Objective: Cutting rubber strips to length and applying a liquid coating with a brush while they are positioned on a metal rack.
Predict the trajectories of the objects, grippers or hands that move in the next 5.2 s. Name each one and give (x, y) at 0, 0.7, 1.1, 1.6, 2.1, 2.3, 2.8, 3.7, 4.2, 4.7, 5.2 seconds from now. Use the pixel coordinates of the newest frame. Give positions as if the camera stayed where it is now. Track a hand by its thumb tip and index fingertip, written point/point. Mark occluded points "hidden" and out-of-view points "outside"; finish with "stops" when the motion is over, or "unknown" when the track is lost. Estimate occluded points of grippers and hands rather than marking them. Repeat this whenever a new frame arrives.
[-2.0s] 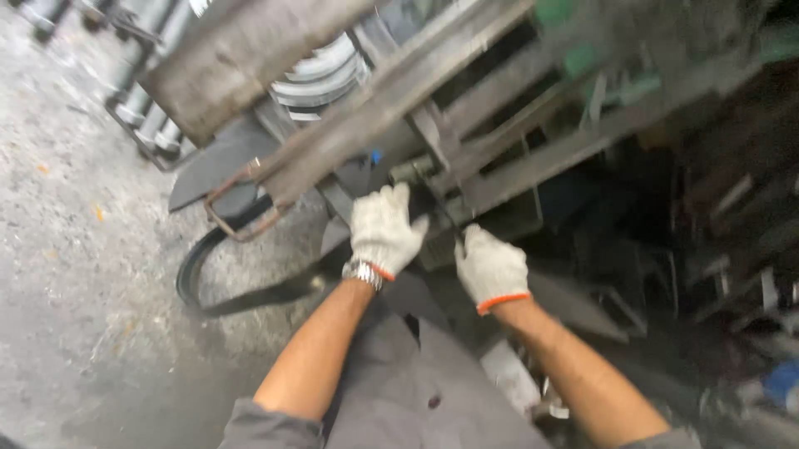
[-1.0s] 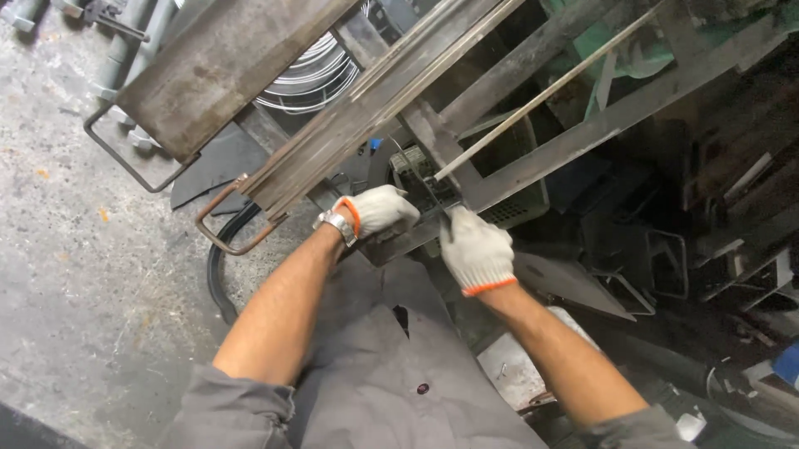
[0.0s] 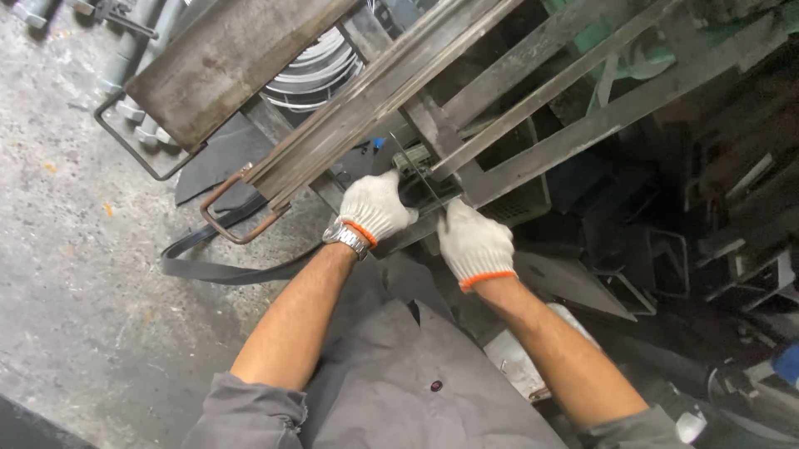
long black rubber strip: (231, 276) (227, 284) (231, 283) (231, 277) (214, 269) (218, 267) (246, 290) (240, 274) (235, 272) (245, 281) (234, 279)
thin metal bar: (549, 90) (532, 93) (528, 96) (547, 91) (556, 72) (561, 72) (558, 88) (555, 95) (551, 96) (558, 94) (544, 94)
left hand: (418, 212)/(394, 189) (398, 203)/(392, 187) (397, 201)/(391, 187) (418, 212)/(390, 190) (412, 208)/(396, 190) (409, 207)/(399, 193) (401, 198)/(399, 193) (413, 211)/(392, 198) stops

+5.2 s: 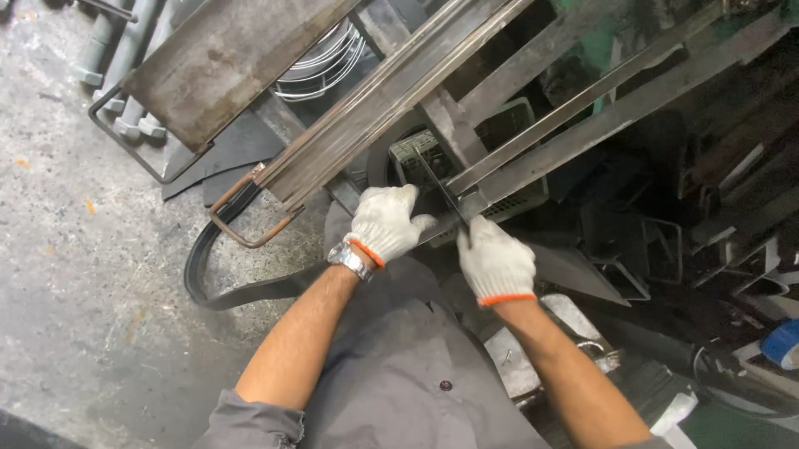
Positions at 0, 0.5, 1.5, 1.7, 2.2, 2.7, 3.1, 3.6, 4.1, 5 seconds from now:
long steel knife: (447, 197) (447, 195) (511, 180) (513, 201) (486, 210) (492, 174) (483, 191) (538, 314) (516, 426) (556, 445)
wooden-handled brush: hidden hidden hidden hidden (574, 399) (574, 399) (574, 399) (574, 399) (574, 399) (582, 384)
long black rubber strip: (250, 293) (241, 282) (297, 291) (280, 287) (262, 282) (229, 266) (211, 270) (378, 266) stops
thin metal bar: (574, 105) (570, 121) (566, 124) (590, 119) (590, 109) (592, 116) (583, 123) (577, 151) stops
left hand: (435, 223)/(410, 211) (423, 212)/(419, 208) (426, 220)/(416, 208) (431, 221)/(417, 213) (475, 184)/(477, 173) (473, 178)/(472, 169) (441, 177)/(437, 170) (523, 270)/(529, 261) (485, 301)/(489, 289) (454, 327)/(454, 312)
right hand: (461, 229)/(479, 236) (458, 229)/(473, 233) (504, 215)/(514, 216) (504, 239)/(512, 253) (470, 244)/(474, 253) (470, 203)/(472, 220) (464, 212)/(468, 233) (507, 336)/(499, 354) (492, 428)/(514, 433) (579, 374)/(580, 373)

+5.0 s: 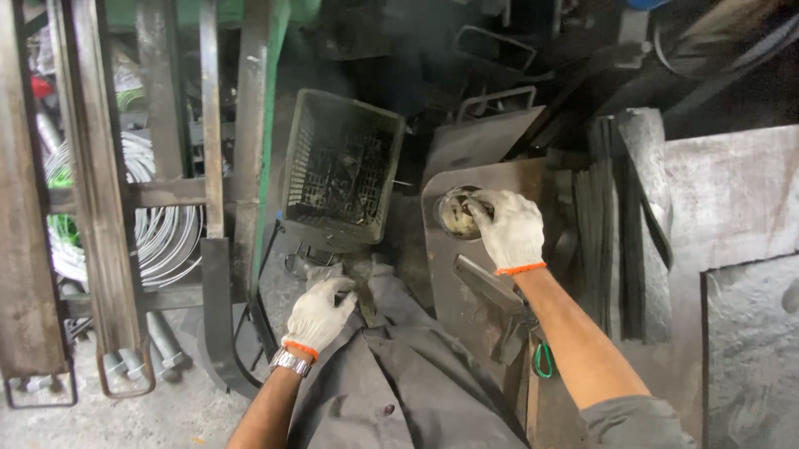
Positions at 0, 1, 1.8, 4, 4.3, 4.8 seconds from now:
wooden-handled brush: (477, 210) (479, 172) (186, 37) outside (177, 119) (174, 37)
long black rubber strip: (221, 337) (221, 337) (253, 255) hidden (217, 321) (246, 312)
thin metal bar: (212, 125) (212, 125) (205, 85) hidden (159, 88) (206, 101)
left hand: (352, 294)/(349, 282) (254, 277)/(203, 261) (267, 257)/(231, 245) unknown
right hand: (471, 204)/(480, 198) (545, 143)/(532, 148) (213, 46)/(199, 43) outside (201, 99)/(203, 97) (171, 6)/outside

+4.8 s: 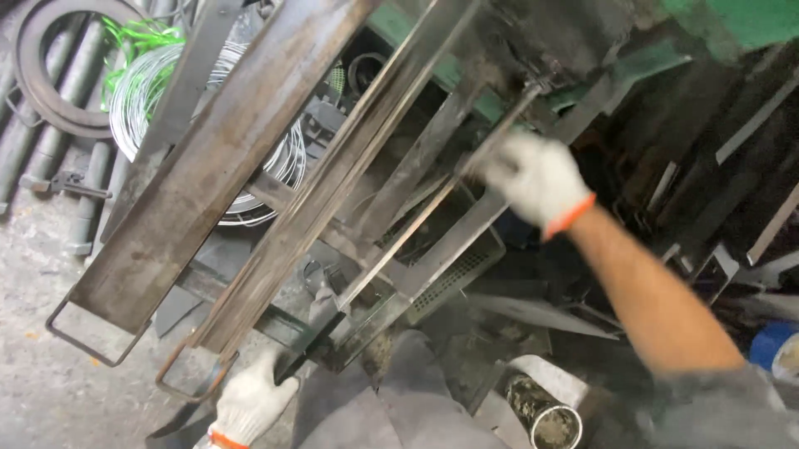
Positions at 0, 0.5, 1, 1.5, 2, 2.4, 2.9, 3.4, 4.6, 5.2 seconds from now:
wooden-handled brush: (479, 165) (462, 187) (434, 69) outside outside outside outside (405, 42) (537, 437) (507, 365)
long black rubber strip: (293, 362) (315, 356) (321, 362) (309, 350) stops
thin metal bar: (437, 200) (444, 201) (435, 218) (422, 213) stops
left hand: (294, 376)/(283, 353) (324, 370)/(301, 348) (323, 373)/(296, 351) (293, 365)/(276, 355) (280, 357)/(271, 351) (281, 349)/(274, 344) (263, 341)/(259, 335) (245, 344)/(241, 334) (400, 426)/(401, 409) (258, 372)/(248, 357)
right hand: (499, 147)/(508, 134) (475, 173)/(490, 163) (467, 48)/(476, 47) outside outside outside outside (401, 17)/(415, 30) (543, 443)/(550, 439) (559, 378)/(542, 368)

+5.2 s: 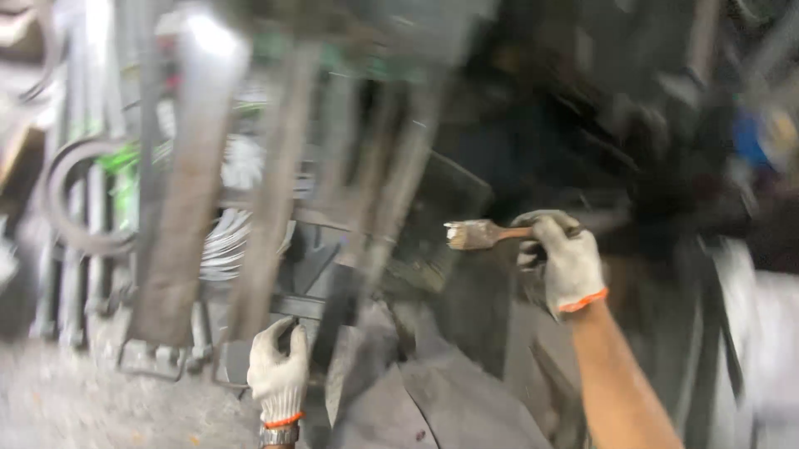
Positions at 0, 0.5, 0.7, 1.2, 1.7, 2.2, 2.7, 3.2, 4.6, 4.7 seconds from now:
wooden-handled brush: (493, 233) (211, 27) (203, 108) (194, 95) (247, 135) (232, 181) (205, 138) (256, 158) (570, 352) (570, 352)
left hand: (299, 330)/(287, 322) (179, 351)/(139, 360) (193, 324)/(151, 321) (224, 304)/(178, 301) (219, 301)/(178, 302) (210, 310)/(162, 306) (214, 330)/(172, 328) (203, 335)/(157, 331) (499, 422)/(498, 404) (523, 424)/(520, 404)
right hand: (537, 221)/(523, 222) (182, 18)/(197, 9) (167, 100)/(175, 102) (177, 88)/(170, 83) (221, 128)/(209, 119) (222, 158)/(207, 162) (186, 123)/(157, 122) (237, 173)/(231, 161) (735, 420)/(754, 422) (730, 376)/(755, 376)

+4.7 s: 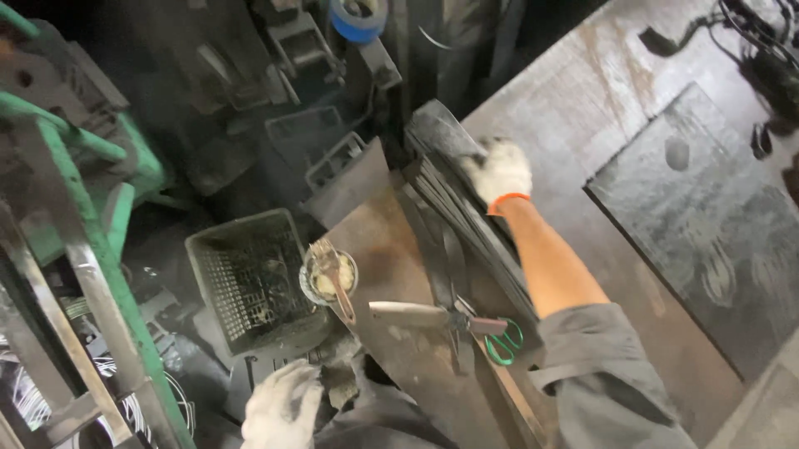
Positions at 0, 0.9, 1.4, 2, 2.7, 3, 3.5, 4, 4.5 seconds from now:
flat dark rubber strip: (474, 168) hidden hidden outside outside outside outside outside outside
left hand: (316, 384)/(309, 369) (314, 351)/(315, 340) (283, 386)/(230, 336) outside outside outside outside outside outside

